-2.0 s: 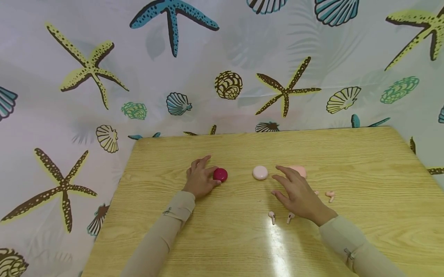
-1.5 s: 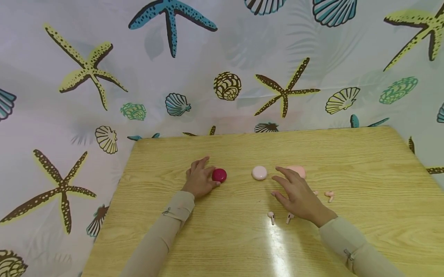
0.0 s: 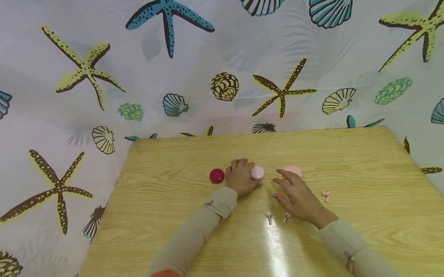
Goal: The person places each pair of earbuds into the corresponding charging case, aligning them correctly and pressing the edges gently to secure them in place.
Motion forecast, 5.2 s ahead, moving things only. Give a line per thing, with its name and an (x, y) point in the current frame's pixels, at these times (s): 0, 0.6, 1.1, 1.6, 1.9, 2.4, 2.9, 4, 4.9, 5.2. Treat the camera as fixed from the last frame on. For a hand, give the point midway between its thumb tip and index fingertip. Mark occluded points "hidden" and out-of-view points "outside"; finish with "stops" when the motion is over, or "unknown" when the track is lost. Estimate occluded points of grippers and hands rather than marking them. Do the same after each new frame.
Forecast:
left hand: (257, 171) (257, 172) (257, 172) (256, 172) (255, 173) (254, 175) (255, 177) (255, 182) (251, 183) (251, 182)
right hand: (273, 186) (274, 187) (273, 186) (271, 183) (267, 174) (259, 173) (256, 177) (258, 178) (266, 175) (268, 199)

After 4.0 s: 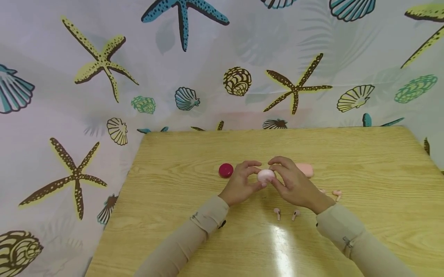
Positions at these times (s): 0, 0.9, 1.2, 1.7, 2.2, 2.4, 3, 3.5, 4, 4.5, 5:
pale pink earbud: (277, 212) (277, 212) (277, 212) (276, 211) (275, 210) (275, 209) (276, 207) (280, 189) (274, 171) (265, 171) (263, 170)
right hand: (268, 175) (276, 172) (277, 197) (274, 205) (275, 207) (274, 208) (275, 206) (278, 187) (273, 170) (264, 172) (263, 171)

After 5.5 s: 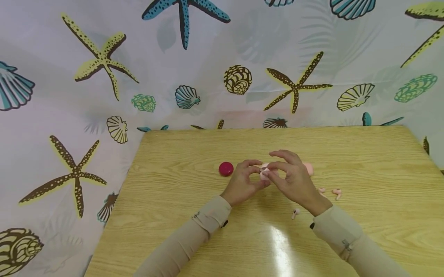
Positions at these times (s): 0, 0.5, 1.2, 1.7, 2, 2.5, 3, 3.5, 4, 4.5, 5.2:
pale pink earbud: (296, 212) (296, 212) (296, 212) (296, 212) (296, 212) (296, 212) (295, 212) (295, 211) (294, 211) (294, 209) (298, 195)
right hand: (264, 171) (266, 172) (264, 172) (276, 170) (289, 180) (296, 206) (294, 209) (292, 207) (292, 207) (292, 206) (298, 193)

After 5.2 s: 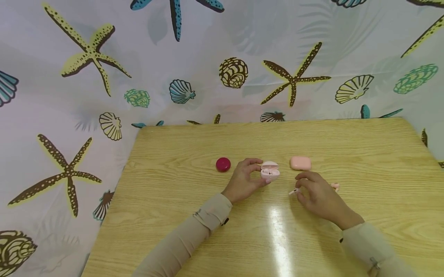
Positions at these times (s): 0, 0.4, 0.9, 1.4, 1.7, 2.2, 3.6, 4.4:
pale pink earbud: (295, 192) (291, 172) (282, 165) (277, 169) (274, 170) stops
right hand: (295, 189) (291, 170) (281, 162) (278, 166) (273, 167) (272, 169) (273, 166) (269, 166)

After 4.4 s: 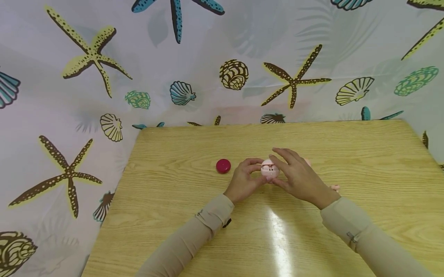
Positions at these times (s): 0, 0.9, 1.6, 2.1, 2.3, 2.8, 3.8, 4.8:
round pale pink earbud case: (269, 169) (267, 170) (269, 174) (271, 177) (271, 177) (265, 172) (257, 168) (258, 166)
left hand: (269, 172) (268, 172) (267, 173) (269, 176) (269, 177) (262, 171) (256, 167) (262, 167)
right hand: (269, 168) (269, 169) (269, 174) (269, 176) (270, 177) (277, 179) (288, 191) (294, 175)

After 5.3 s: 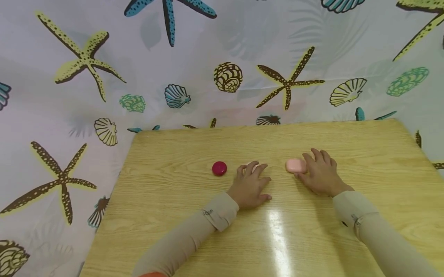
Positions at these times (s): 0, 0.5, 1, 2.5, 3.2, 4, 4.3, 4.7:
peach rectangular earbud case: (296, 166) (296, 166) (296, 166) (277, 168) (271, 173) (264, 170) stops
left hand: (269, 186) (268, 187) (268, 187) (274, 167) (272, 173) (263, 171) stops
right hand: (297, 163) (295, 165) (295, 166) (278, 167) (273, 170) (274, 173) (274, 169) (269, 169)

